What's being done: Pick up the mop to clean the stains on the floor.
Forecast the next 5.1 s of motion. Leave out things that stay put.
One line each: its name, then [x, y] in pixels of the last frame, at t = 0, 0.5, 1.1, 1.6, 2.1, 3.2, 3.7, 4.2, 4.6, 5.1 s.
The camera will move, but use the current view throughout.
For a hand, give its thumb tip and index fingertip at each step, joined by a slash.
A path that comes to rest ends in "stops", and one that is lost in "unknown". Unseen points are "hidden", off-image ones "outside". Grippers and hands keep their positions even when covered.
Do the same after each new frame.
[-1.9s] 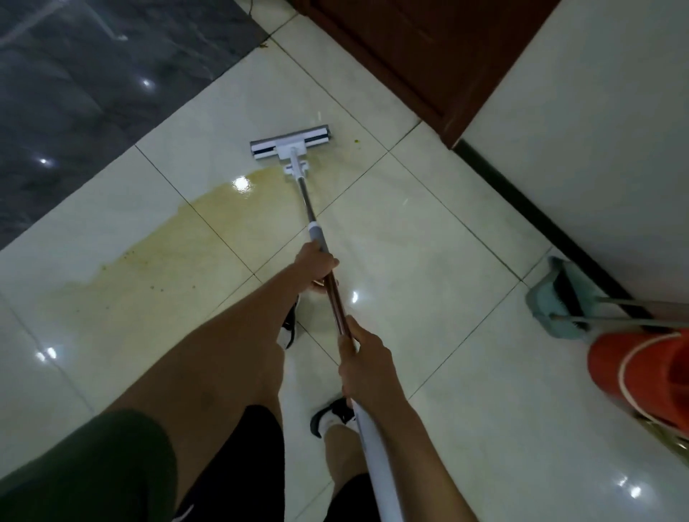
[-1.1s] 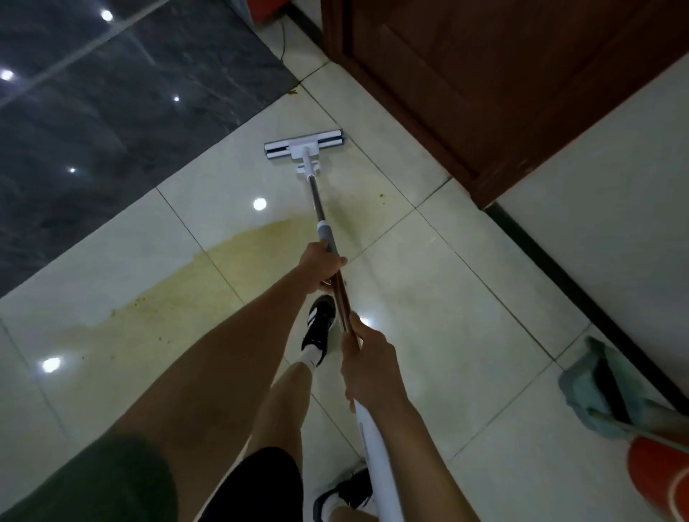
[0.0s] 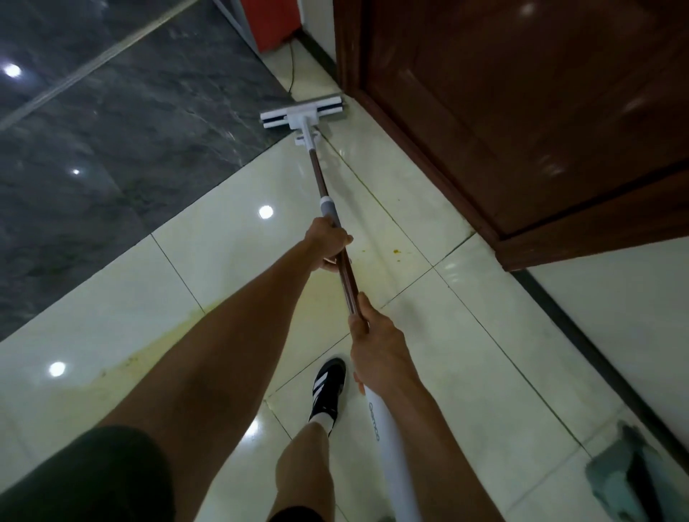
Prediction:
white sponge mop with metal handle: [328, 209] [422, 413] [460, 469] [399, 249] [356, 136] [508, 357] [532, 410] [452, 358] [487, 445] outside
left hand: [349, 238]/[341, 235] [433, 424]/[418, 411] [466, 473]/[450, 458] [417, 273]/[403, 269] [377, 170]/[365, 170] [511, 370]/[497, 369] [534, 418]/[511, 406] [459, 365]/[442, 364] [487, 437]/[471, 430] outside
right hand: [356, 309]/[362, 287] outside outside [461, 363]/[455, 331] [409, 217]/[406, 196] [624, 503]/[597, 451] outside [533, 503]/[518, 455] outside outside

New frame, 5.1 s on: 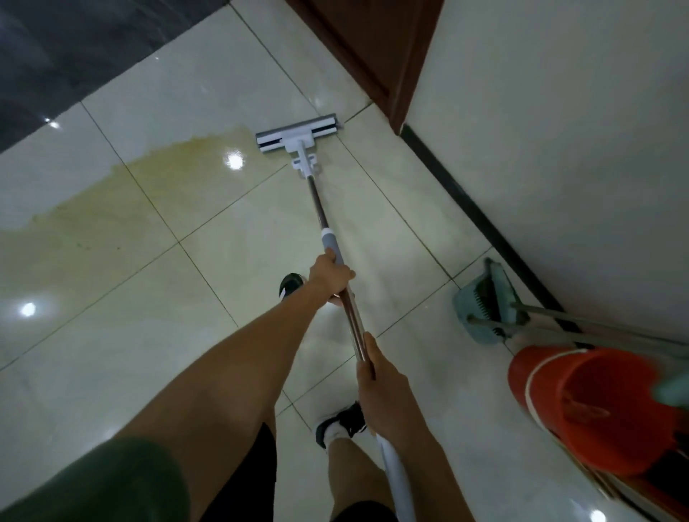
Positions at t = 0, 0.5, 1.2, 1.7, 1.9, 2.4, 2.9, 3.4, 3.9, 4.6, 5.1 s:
white sponge mop with metal handle: [329, 240] [324, 229] [276, 69] [310, 166] [347, 255] [386, 375] [342, 273] [314, 233] [324, 414] outside [305, 476]
left hand: [352, 272]/[337, 262] [343, 263]/[326, 249] [301, 109]/[293, 107] [329, 201]/[321, 199] [363, 283]/[351, 279] [401, 405]/[380, 370] [361, 308]/[340, 280] [335, 266]/[325, 251] [343, 428]/[332, 396] outside [333, 485]/[314, 443]
right hand: [362, 356]/[367, 328] [351, 337]/[355, 313] [290, 136]/[301, 128] [322, 254]/[333, 239] [365, 368]/[374, 342] outside/[424, 500] [358, 404]/[370, 372] [316, 340]/[331, 321] outside/[346, 517] outside outside

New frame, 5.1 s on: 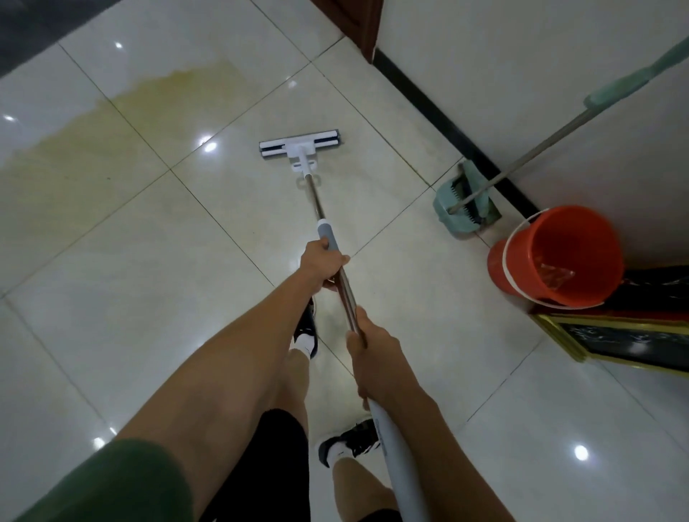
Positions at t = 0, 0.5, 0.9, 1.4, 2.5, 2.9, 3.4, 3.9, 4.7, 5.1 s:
white sponge mop with metal handle: [325, 231] [261, 68] [275, 92] [320, 137] outside [191, 48] [229, 168] [212, 125] [143, 16] [186, 90]
left hand: [347, 259]/[327, 243] [280, 101]/[269, 99] [298, 127]/[280, 120] [337, 169]/[319, 164] [204, 18]/[201, 17] [221, 90]/[217, 91] [257, 201]/[241, 190] [244, 161]/[230, 153] [177, 55]/[171, 54] [220, 127]/[214, 133]
right hand: [353, 326]/[358, 303] [269, 116]/[279, 115] [290, 153]/[302, 147] [352, 203]/[349, 202] [169, 13]/[186, 10] [196, 102]/[202, 98] [258, 243]/[263, 227] [236, 192]/[249, 182] [166, 66]/[175, 56] [226, 145]/[222, 135]

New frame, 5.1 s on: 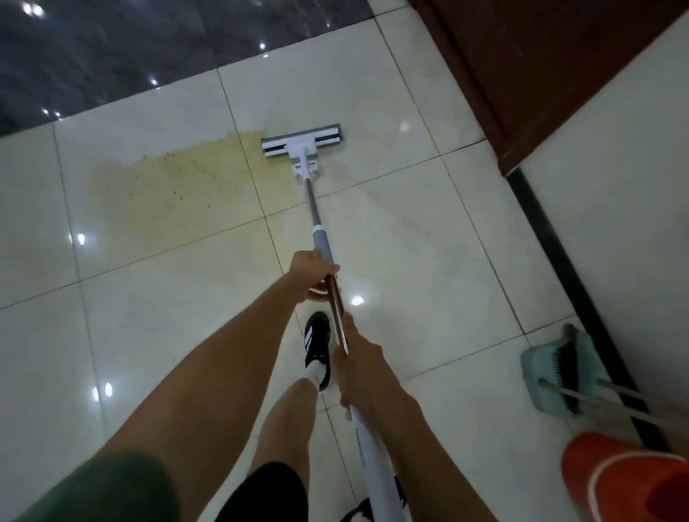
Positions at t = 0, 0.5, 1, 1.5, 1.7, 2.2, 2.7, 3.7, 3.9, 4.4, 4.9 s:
white sponge mop with metal handle: [321, 238] [362, 403] [331, 321] [246, 168] [224, 142] [232, 227] [280, 391] [160, 190] [130, 159] [157, 214] [226, 355]
left hand: [338, 271]/[328, 269] [381, 430]/[356, 394] [356, 350]/[332, 324] [276, 200]/[263, 191] [252, 172]/[242, 165] [263, 250]/[260, 253] [312, 405]/[294, 381] [201, 211]/[188, 207] [169, 181]/[167, 184] [201, 236]/[197, 239] [269, 362]/[250, 352]
right hand: [343, 345]/[341, 315] outside/[421, 521] [372, 460]/[382, 409] [262, 241]/[272, 218] [233, 204]/[246, 189] [251, 305]/[261, 283] outside/[329, 490] [181, 253]/[195, 230] [149, 216]/[162, 199] [186, 284]/[196, 254] [286, 471]/[278, 418]

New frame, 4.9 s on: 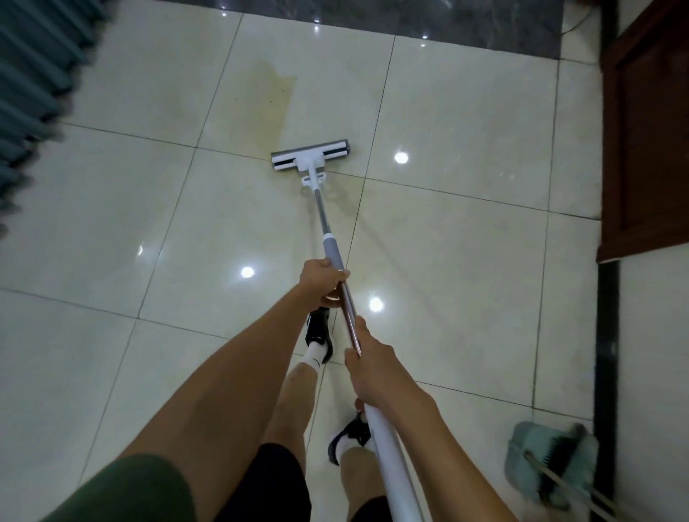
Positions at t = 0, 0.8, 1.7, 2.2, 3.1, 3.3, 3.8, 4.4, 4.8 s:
white sponge mop with metal handle: [331, 245] [313, 192] [267, 44] outside [208, 4] [229, 57] [246, 108] [208, 42] outside
left hand: [348, 275]/[331, 262] [334, 225]/[317, 216] [287, 80]/[281, 83] [259, 26]/[252, 29] [232, 41]/[229, 44] [254, 94]/[248, 99] [270, 148]/[265, 142] [233, 80]/[226, 79] [201, 21]/[195, 24]
right hand: [348, 345]/[354, 309] [333, 274]/[344, 248] [274, 87]/[288, 83] [235, 16]/[251, 17] [208, 48]/[223, 39] [236, 108]/[249, 95] [256, 165]/[269, 149] [212, 81]/[229, 76] [181, 21]/[193, 22]

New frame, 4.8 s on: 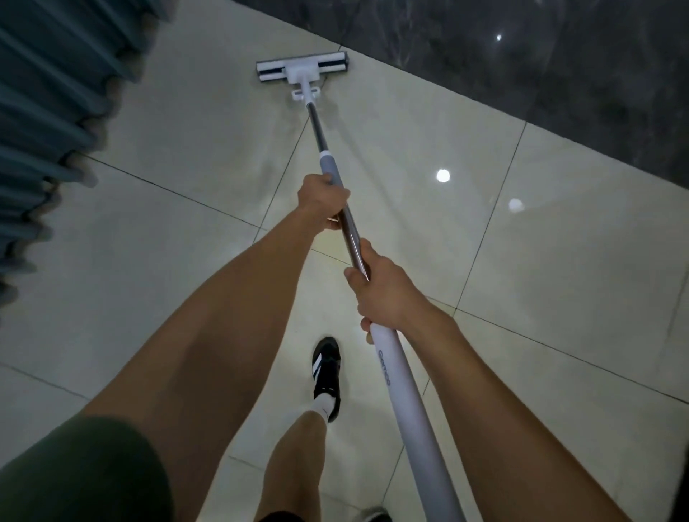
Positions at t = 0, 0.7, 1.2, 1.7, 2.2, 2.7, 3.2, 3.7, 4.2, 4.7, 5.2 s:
white sponge mop with metal handle: [328, 164] [380, 352] [453, 509] [391, 423] [292, 255] [336, 324] outside outside [415, 470] [397, 443] outside
left hand: [348, 197]/[332, 182] [393, 365]/[376, 344] [458, 502]/[433, 470] [403, 432]/[377, 402] [319, 280]/[301, 260] [351, 335]/[347, 338] outside outside [424, 472]/[409, 460] [412, 447]/[389, 420] outside
right hand: [349, 265]/[356, 242] [429, 492]/[425, 440] outside outside [331, 372]/[338, 333] [382, 451]/[389, 410] outside outside outside outside outside

